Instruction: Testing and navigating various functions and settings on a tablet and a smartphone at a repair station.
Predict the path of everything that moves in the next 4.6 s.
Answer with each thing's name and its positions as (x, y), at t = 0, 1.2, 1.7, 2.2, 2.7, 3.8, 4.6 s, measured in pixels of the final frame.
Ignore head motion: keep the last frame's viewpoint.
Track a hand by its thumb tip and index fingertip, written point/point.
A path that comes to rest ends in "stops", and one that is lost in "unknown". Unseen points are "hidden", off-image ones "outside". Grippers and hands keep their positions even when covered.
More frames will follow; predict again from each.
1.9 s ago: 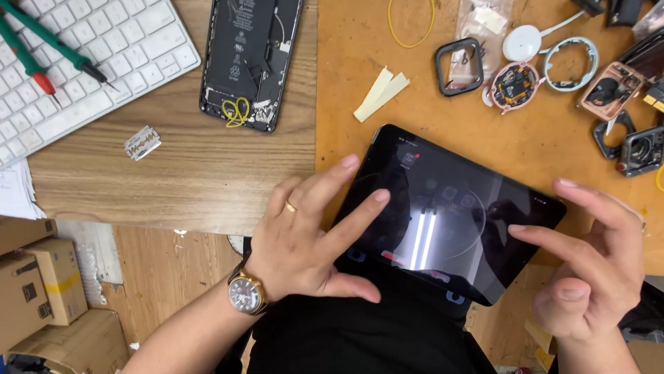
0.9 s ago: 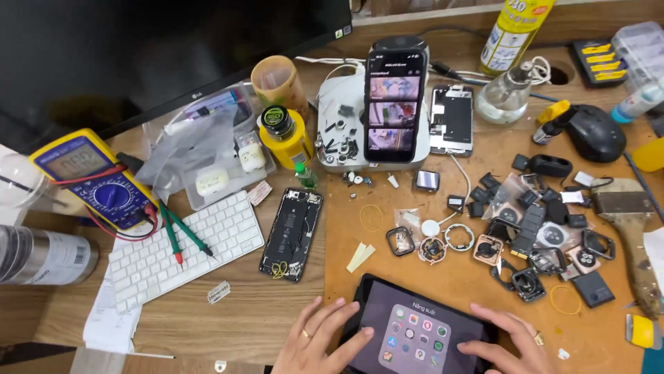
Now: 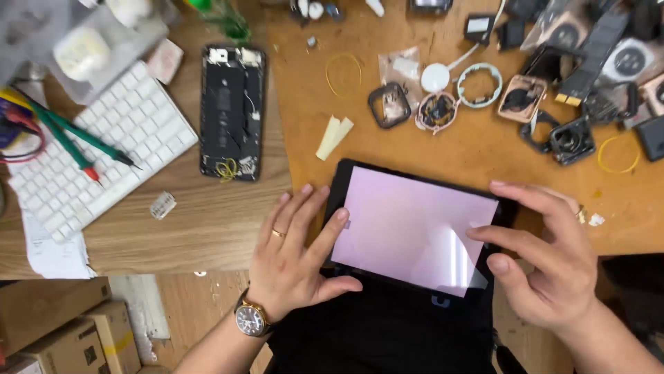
left hand: (362, 291)/(344, 212) (359, 283)/(340, 210) (364, 283)/(340, 205) (362, 279)/(324, 193) stops
right hand: (496, 260)/(477, 232) (484, 243)/(481, 208) (478, 253)/(477, 206) (477, 243)/(497, 185) (453, 252)/(459, 198) (460, 253)/(459, 197) (464, 253)/(470, 191)

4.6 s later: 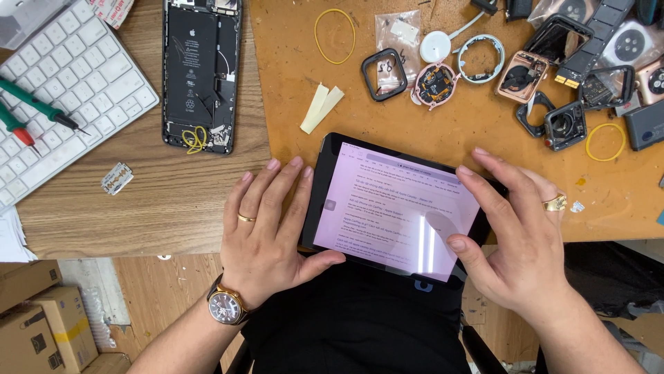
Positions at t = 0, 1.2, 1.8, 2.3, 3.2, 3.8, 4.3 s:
right hand: (455, 237)/(462, 173) (458, 293)/(436, 243) (477, 295)/(451, 209) (463, 271)/(441, 191) (450, 275)/(436, 195) (467, 258)/(456, 183) (476, 264)/(470, 185)

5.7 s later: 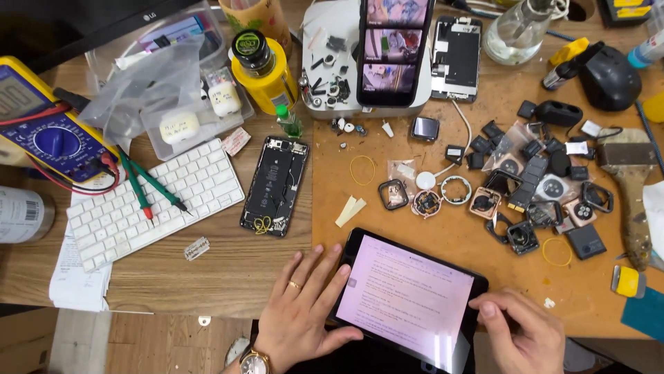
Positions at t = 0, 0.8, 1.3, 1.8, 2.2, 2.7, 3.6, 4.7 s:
black tablet: (407, 301) (407, 301) (407, 301) (407, 301) (407, 295) (411, 287) (409, 275) (411, 280)
left hand: (363, 338)/(347, 267) (363, 341)/(349, 270) (360, 348)/(349, 273) (359, 354)/(351, 278) (353, 351)/(346, 275) (353, 351)/(349, 278) (352, 341)/(339, 271) (354, 340)/(343, 276)
right hand: (484, 301)/(472, 308) (472, 317)/(464, 317) (479, 311)/(482, 334) (476, 309)/(480, 329) outside/(415, 346) (423, 345)/(425, 318) (487, 306)/(498, 273) (470, 300)/(470, 272)

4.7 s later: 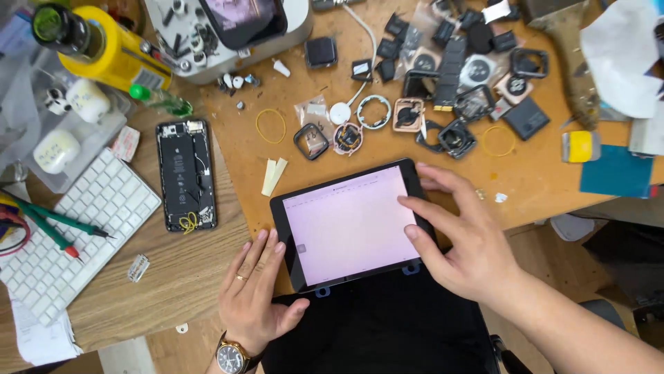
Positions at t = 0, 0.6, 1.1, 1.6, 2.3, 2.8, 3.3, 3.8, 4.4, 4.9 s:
left hand: (308, 304)/(282, 246) (315, 305)/(286, 250) (314, 306)/(285, 248) (313, 307)/(283, 247) (305, 306)/(280, 242) (308, 302)/(286, 239) (316, 302)/(289, 238) (312, 302)/(288, 235) (327, 309)/(303, 227) (317, 327)/(304, 264)
right hand: (408, 227)/(402, 198) (408, 241)/(400, 210) (409, 235)/(401, 204) (407, 234)/(405, 200) (395, 266)/(387, 217) (405, 261)/(400, 208) (395, 270)/(386, 214) (396, 269)/(390, 203) (394, 264)/(389, 200) (386, 301)/(376, 256)

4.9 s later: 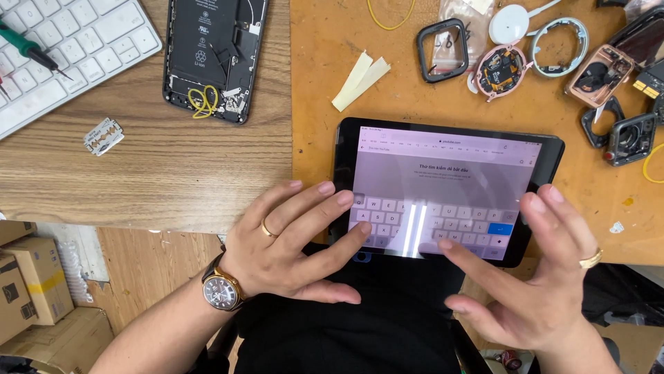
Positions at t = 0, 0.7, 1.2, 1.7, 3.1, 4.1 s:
left hand: (363, 308)/(367, 225) (365, 304)/(369, 223) (365, 299)/(363, 188) (374, 271)/(365, 155) (367, 300)/(316, 205) (363, 301)/(343, 219)
right hand: (456, 306)/(453, 244) (448, 329)/(444, 242) (495, 308)/(485, 222) (502, 288)/(490, 209) (493, 252)/(533, 183) (495, 253)/(518, 192)

